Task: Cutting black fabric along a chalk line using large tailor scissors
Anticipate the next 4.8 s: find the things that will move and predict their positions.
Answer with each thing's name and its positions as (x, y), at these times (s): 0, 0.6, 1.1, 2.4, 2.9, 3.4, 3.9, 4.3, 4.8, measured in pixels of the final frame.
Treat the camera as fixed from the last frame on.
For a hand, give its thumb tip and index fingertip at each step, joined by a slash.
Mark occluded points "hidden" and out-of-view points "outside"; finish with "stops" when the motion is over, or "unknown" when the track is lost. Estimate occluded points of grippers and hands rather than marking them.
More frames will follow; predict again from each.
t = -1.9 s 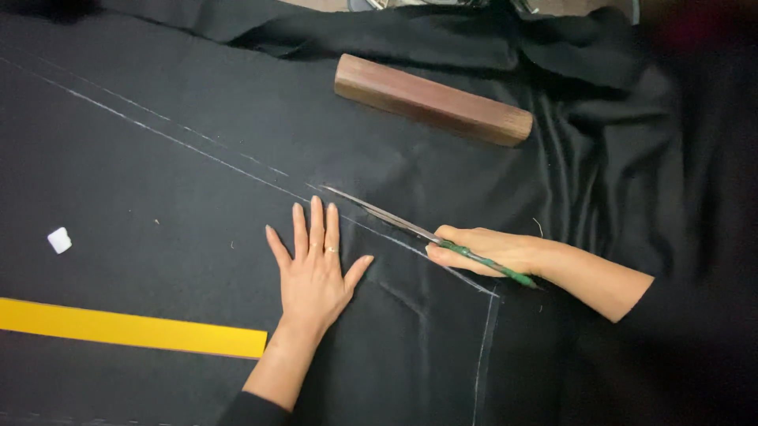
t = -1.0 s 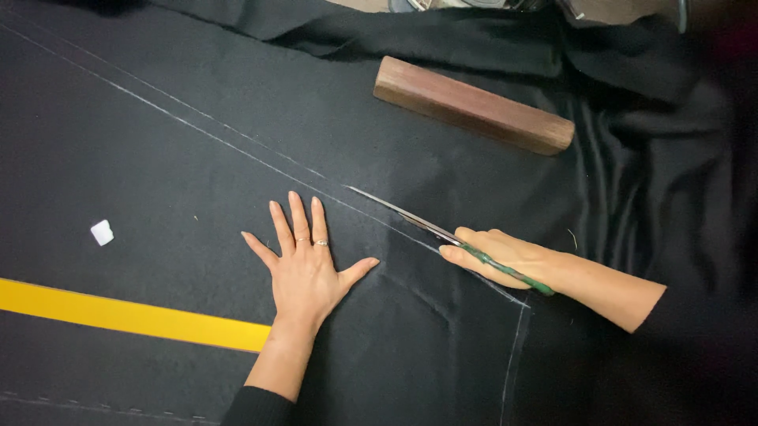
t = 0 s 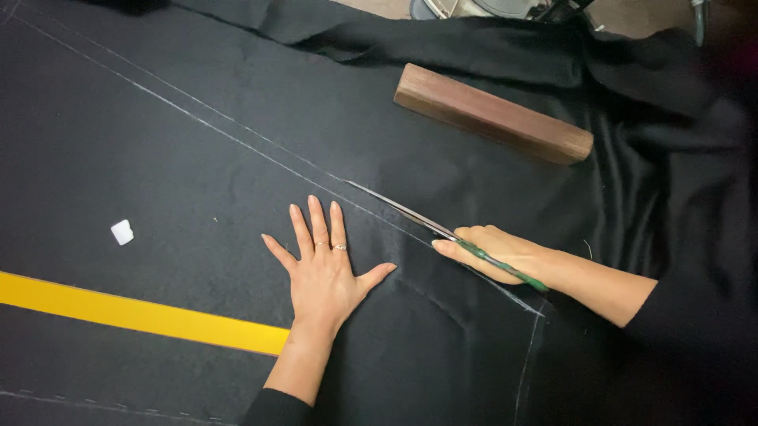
green-handled tailor scissors: (448, 234) (429, 225) (430, 228) (395, 211) (397, 210) (376, 197) (382, 195) (371, 188) (366, 187)
right hand: (435, 240)/(466, 262) (417, 230)/(448, 253) (417, 235)/(446, 252) (381, 215)/(413, 234) (384, 216)/(413, 235) (359, 202)/(397, 224) (369, 203)/(401, 222) (355, 192)/(391, 215) (350, 193)/(385, 215)

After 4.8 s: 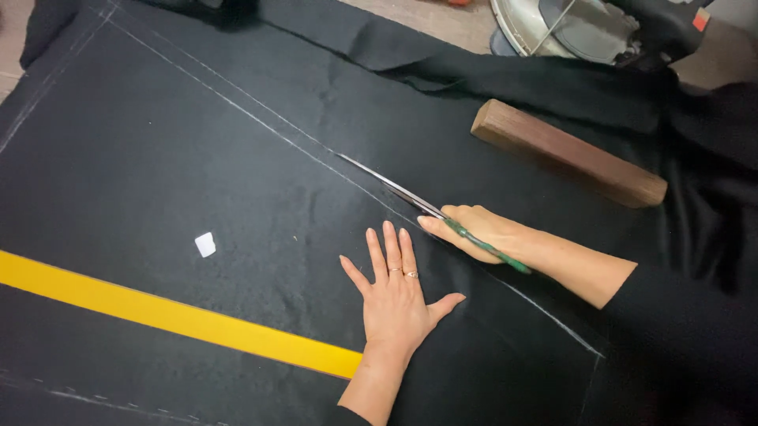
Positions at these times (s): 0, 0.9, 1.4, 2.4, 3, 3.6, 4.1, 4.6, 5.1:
green-handled tailor scissors: (436, 213) (431, 213) (420, 208) (405, 196) (406, 203) (396, 194) (399, 193) (383, 185) (386, 183)
left hand: (462, 298)/(403, 231) (324, 193)/(274, 135) (326, 197)/(283, 137) (326, 196)/(282, 134) (325, 198)/(281, 134) (326, 199)/(281, 137) (326, 199)/(280, 135) (329, 199)/(269, 135) (329, 201)/(269, 137)
right hand: (422, 218)/(450, 241) (418, 221)/(437, 236) (410, 214)/(434, 234) (390, 197)/(419, 222) (391, 207)/(419, 231) (379, 190)/(407, 219) (384, 194)/(410, 222) (367, 183)/(399, 212) (370, 184)/(398, 212)

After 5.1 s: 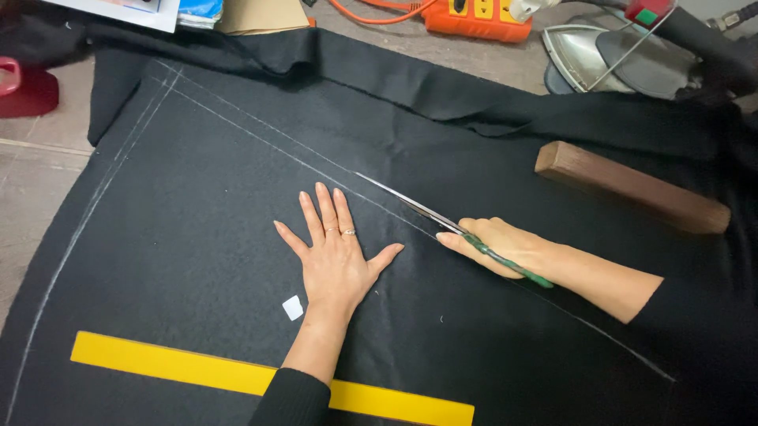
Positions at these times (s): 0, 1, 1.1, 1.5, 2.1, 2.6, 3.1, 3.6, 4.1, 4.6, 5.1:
green-handled tailor scissors: (456, 228) (435, 213) (437, 215) (415, 203) (418, 203) (394, 191) (395, 191) (376, 177) (380, 180) (378, 180) (371, 175)
left hand: (399, 248)/(337, 190) (402, 247)/(338, 189) (403, 247)/(340, 189) (405, 249)/(339, 190) (405, 249)/(340, 190) (404, 249)/(339, 190) (403, 248)/(339, 190) (403, 248)/(339, 188) (404, 248)/(339, 189) (224, 141)/(176, 103) (223, 116)/(181, 80)
right hand: (442, 232)/(468, 255) (424, 218)/(452, 241) (424, 220)/(452, 240) (404, 207)/(434, 227) (406, 208)/(435, 229) (381, 199)/(409, 212) (380, 199)/(410, 215) (358, 180)/(393, 202) (362, 184)/(395, 206) (360, 185)/(393, 202) (360, 180)/(389, 202)

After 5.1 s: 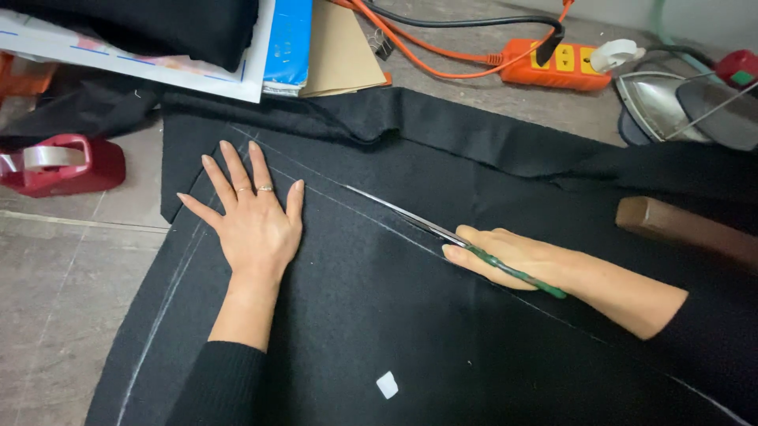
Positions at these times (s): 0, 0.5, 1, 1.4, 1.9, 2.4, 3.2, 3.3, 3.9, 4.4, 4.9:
green-handled tailor scissors: (456, 239) (464, 239) (457, 234) (440, 228) (442, 229) (419, 215) (402, 204) (398, 203) (402, 203) (379, 191) (382, 194)
right hand: (449, 247)/(475, 266) (447, 246)/(477, 264) (442, 242)/(462, 260) (430, 233)/(453, 258) (426, 235)/(454, 256) (405, 220)/(435, 242) (386, 207)/(421, 233) (384, 206)/(417, 232) (385, 210)/(423, 233) (361, 198)/(395, 219) (364, 198)/(398, 220)

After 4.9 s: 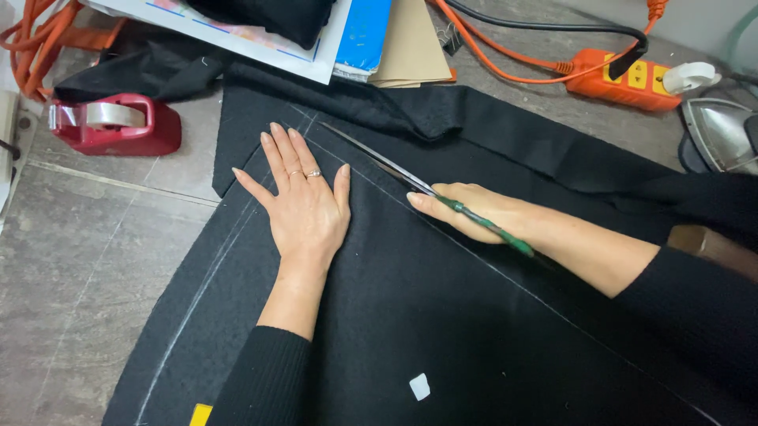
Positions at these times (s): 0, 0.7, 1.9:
green-handled tailor scissors: (428, 191) (409, 174) (409, 179)
left hand: (346, 164)/(294, 130) (346, 164)/(293, 130) (489, 226)/(517, 235)
right hand: (410, 193)/(439, 219) (393, 174)/(424, 205) (382, 187)/(421, 209)

